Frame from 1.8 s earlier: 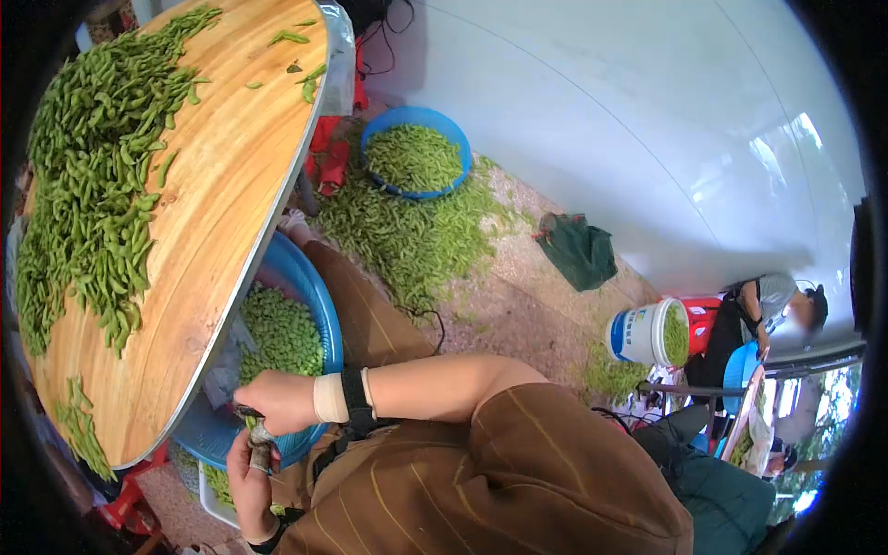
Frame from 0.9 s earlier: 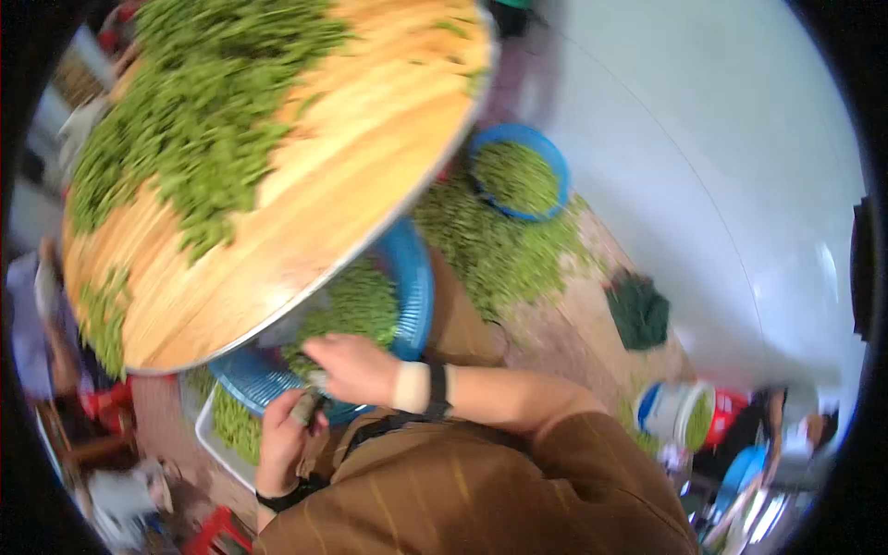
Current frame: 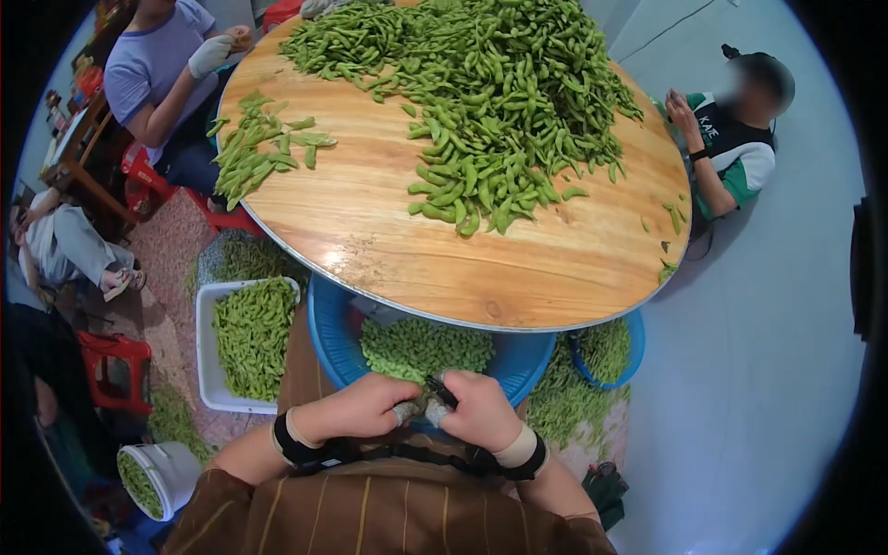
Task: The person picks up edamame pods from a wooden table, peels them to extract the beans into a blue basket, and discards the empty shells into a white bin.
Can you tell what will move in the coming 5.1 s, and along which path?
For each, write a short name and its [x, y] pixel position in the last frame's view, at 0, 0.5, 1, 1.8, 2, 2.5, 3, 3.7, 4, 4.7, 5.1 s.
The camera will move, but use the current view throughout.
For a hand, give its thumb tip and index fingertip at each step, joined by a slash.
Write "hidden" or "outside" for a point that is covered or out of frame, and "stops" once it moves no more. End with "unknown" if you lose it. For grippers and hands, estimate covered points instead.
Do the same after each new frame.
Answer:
green edamame pod: hidden hidden [504, 224] [444, 353] [451, 361] [452, 365] [433, 379] [421, 392] [418, 388] [328, 359] hidden
left hand: [408, 412]/[414, 409] [284, 383]/[275, 378] [384, 398]/[379, 386] [439, 378]/[447, 382] [435, 379]/[447, 376] [437, 376]/[438, 366] [428, 386]/[418, 376] [407, 405]/[420, 401] [410, 394]/[411, 397] [319, 377]/[319, 371] [297, 369]/[286, 358]
right hand: [434, 407]/[443, 392] [494, 240]/[508, 235] [507, 237]/[522, 234] [476, 383]/[469, 355] [469, 392]/[456, 360] [470, 383]/[454, 364] [452, 391]/[435, 380] [439, 394]/[447, 378] [451, 392]/[456, 374] [491, 353]/[490, 338] [527, 234]/[540, 227]

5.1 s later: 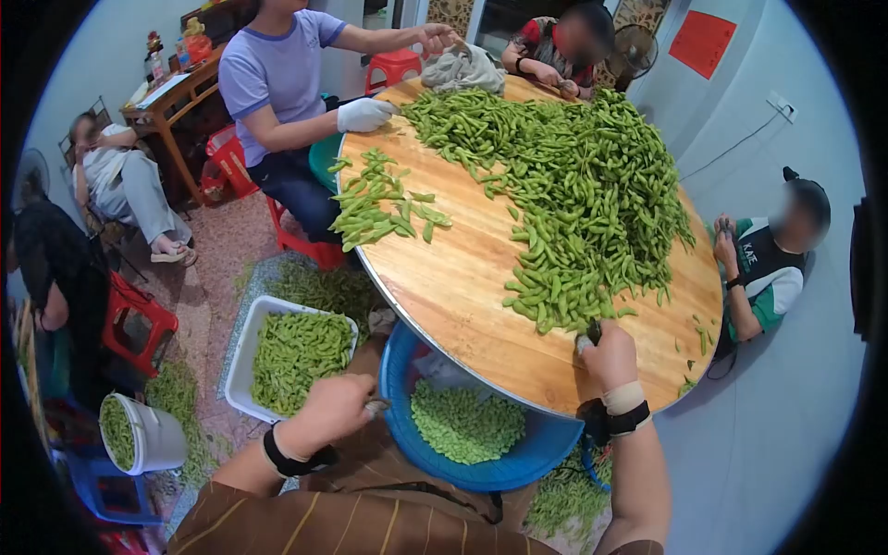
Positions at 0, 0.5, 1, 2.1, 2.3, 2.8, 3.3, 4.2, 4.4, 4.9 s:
green edamame pod: [583, 329] [507, 415] [491, 420] [477, 442] [472, 441] [479, 449] [477, 446] [474, 444] [478, 448] [480, 457]
left hand: [370, 404]/[362, 392] [498, 423]/[508, 417] [486, 434]/[496, 429] [462, 447]/[471, 438] [451, 445]/[466, 435] [475, 456]/[472, 462] [467, 460]/[467, 452] [470, 453]/[473, 452] [469, 453]/[469, 448] [473, 468]/[475, 462]
right hand: [587, 340]/[598, 336] [505, 439]/[512, 423] [512, 453]/[507, 428] [496, 457]/[485, 445] [490, 456]/[479, 444] [498, 465]/[487, 465] [491, 469]/[482, 466] [507, 446]/[516, 443] [506, 454]/[514, 448] [501, 450]/[504, 445]

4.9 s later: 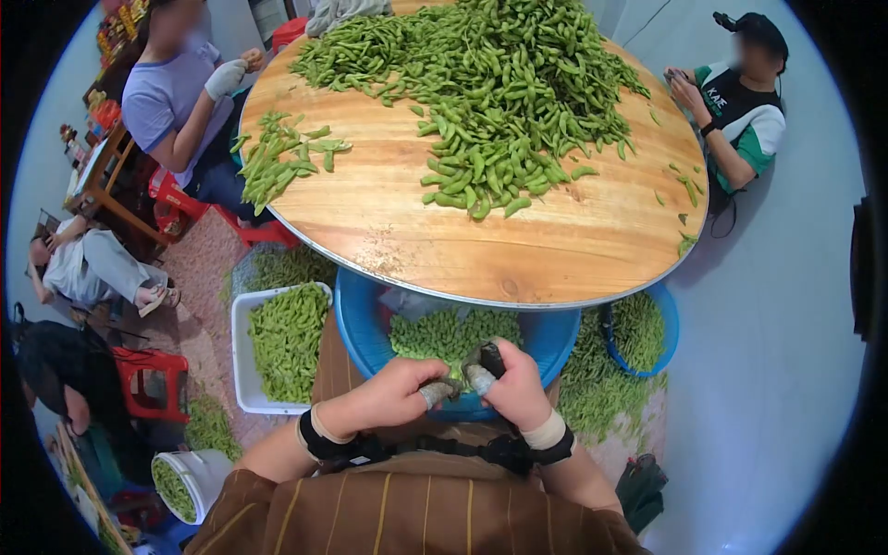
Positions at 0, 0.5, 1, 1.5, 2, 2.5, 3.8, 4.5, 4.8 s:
green edamame pod: hidden hidden hidden [491, 217] [484, 275] [467, 314] [463, 350] [447, 353] [446, 415]
left hand: [445, 397]/[447, 390] [429, 409]/[437, 405] [310, 343]/[302, 339] [372, 348]/[372, 340] [470, 314]/[479, 311] [453, 340]/[471, 326] [449, 370]/[451, 372] [438, 372]/[447, 373] [429, 414]/[434, 421]
right hand: [471, 368]/[475, 362] [457, 395]/[454, 389] [496, 258]/[510, 246] [510, 228]/[520, 220] [498, 303]/[499, 288] [486, 351]/[485, 330] [473, 371]/[456, 356] [466, 371]/[471, 350] [454, 411]/[459, 390]

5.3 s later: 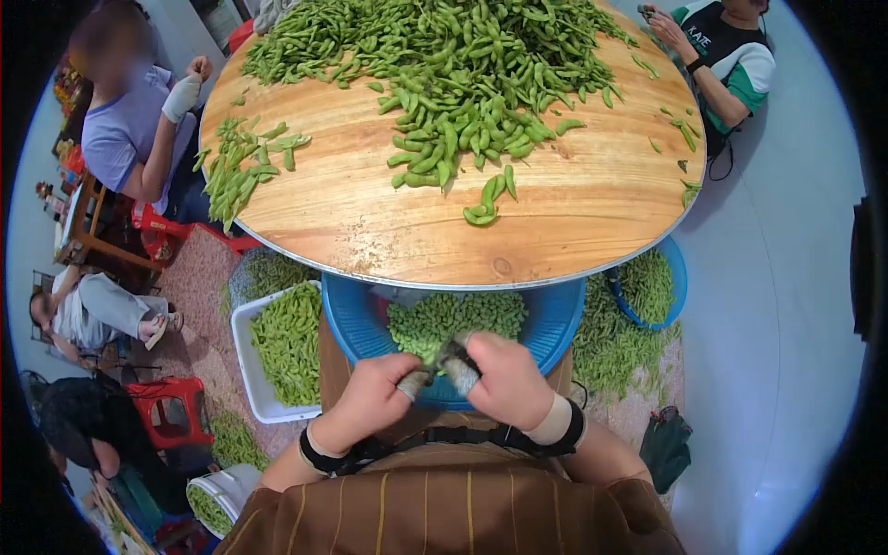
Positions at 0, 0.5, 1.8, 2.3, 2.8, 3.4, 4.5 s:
green edamame pod: [429, 372] [356, 385] hidden hidden hidden hidden hidden
green edamame pod: [479, 219] [479, 219] [458, 328] [471, 341] [465, 339] [463, 343] [450, 351]
left hand: [422, 375]/[425, 373] [350, 405]/[359, 397] [453, 358]/[461, 339] [452, 362]/[462, 339] [442, 361]/[458, 339] [443, 356]/[451, 343] [446, 372]/[449, 382]
right hand: [455, 368]/[460, 348] [456, 378]/[456, 356] [485, 350]/[470, 326] [492, 353]/[472, 339] [496, 366]/[470, 342] [485, 358]/[463, 341] [476, 364]/[459, 349]

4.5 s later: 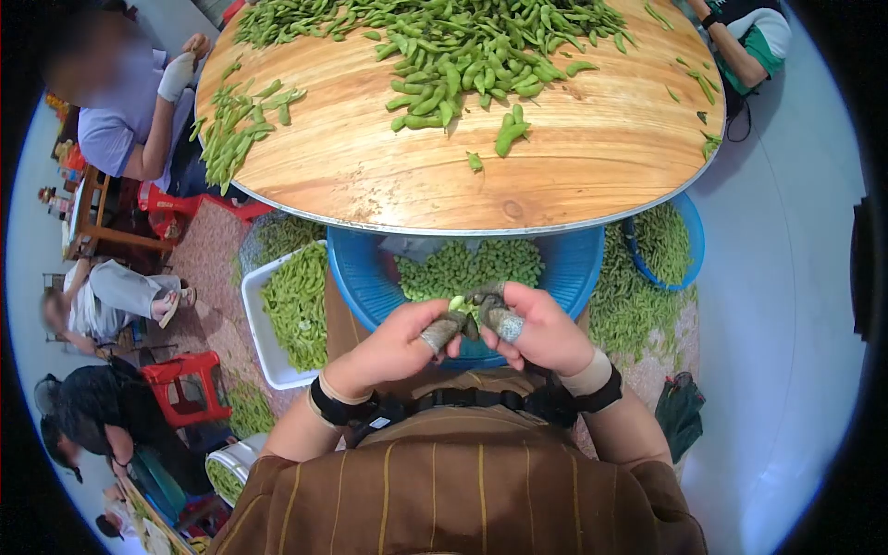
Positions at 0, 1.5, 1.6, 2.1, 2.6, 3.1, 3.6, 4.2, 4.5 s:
green edamame pod: [459, 304] [458, 338] [446, 334] hidden hidden hidden hidden hidden hidden
short edamame pod: [475, 162] [475, 162] [475, 162] [465, 162] [453, 321] [452, 293] [460, 316] [406, 304] hidden
left hand: [454, 326]/[458, 338] [446, 355]/[453, 358] [431, 347]/[440, 349] [313, 312]/[307, 311] [434, 327]/[438, 314] [439, 311]/[448, 310] [436, 315]/[458, 325] [386, 296]/[398, 322] [316, 313]/[299, 291]
right hand: [487, 318]/[468, 302] [473, 341]/[478, 339] [475, 330]/[480, 324] [482, 179]/[487, 158] [460, 309]/[463, 302] [479, 328]/[458, 302] [473, 331]/[449, 307] [469, 320]/[477, 309] [495, 311]/[506, 284]

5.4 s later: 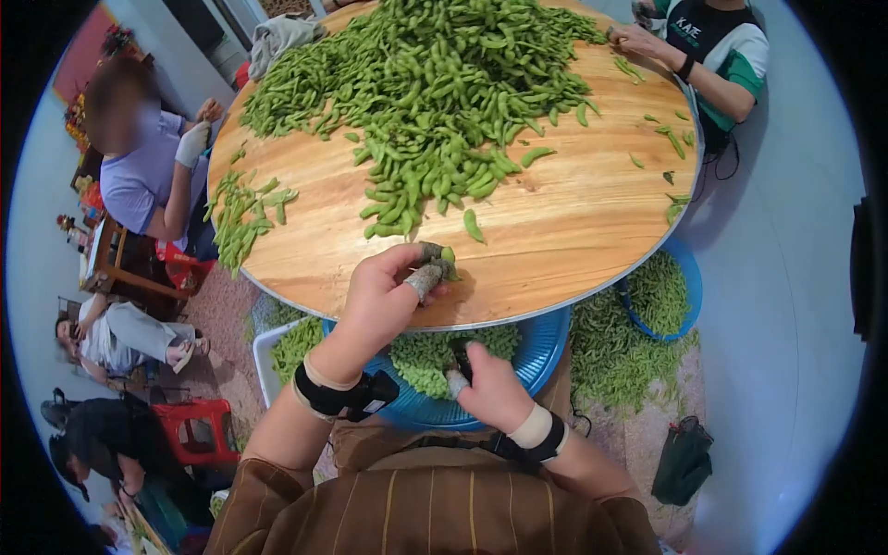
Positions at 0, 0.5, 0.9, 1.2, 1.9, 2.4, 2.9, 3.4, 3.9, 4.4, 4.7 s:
green edamame pod: [447, 259] [432, 316] [428, 365] [420, 346] [427, 387] [428, 370] [424, 385] [427, 382] [427, 381] [418, 362] [417, 359]
green edamame pod: [450, 272] [417, 261] stops
left hand: [435, 274]/[439, 257] [406, 297]/[411, 288] [405, 376]/[418, 350] [402, 372]/[410, 350] [400, 396]/[410, 392] [403, 386]/[404, 374] [405, 383]/[415, 387] [411, 394]/[420, 395] [411, 395]/[416, 401] [403, 380]/[411, 384] [400, 376]/[410, 384]
right hand: [455, 379]/[463, 356] [446, 346]/[441, 330] [438, 360]/[436, 344] [434, 385]/[427, 361] [436, 396]/[414, 375] [439, 396]/[422, 377] [438, 399]/[424, 382] [441, 384]/[445, 372] [432, 387]/[433, 390] [424, 373]/[425, 377] [434, 378]/[435, 364]

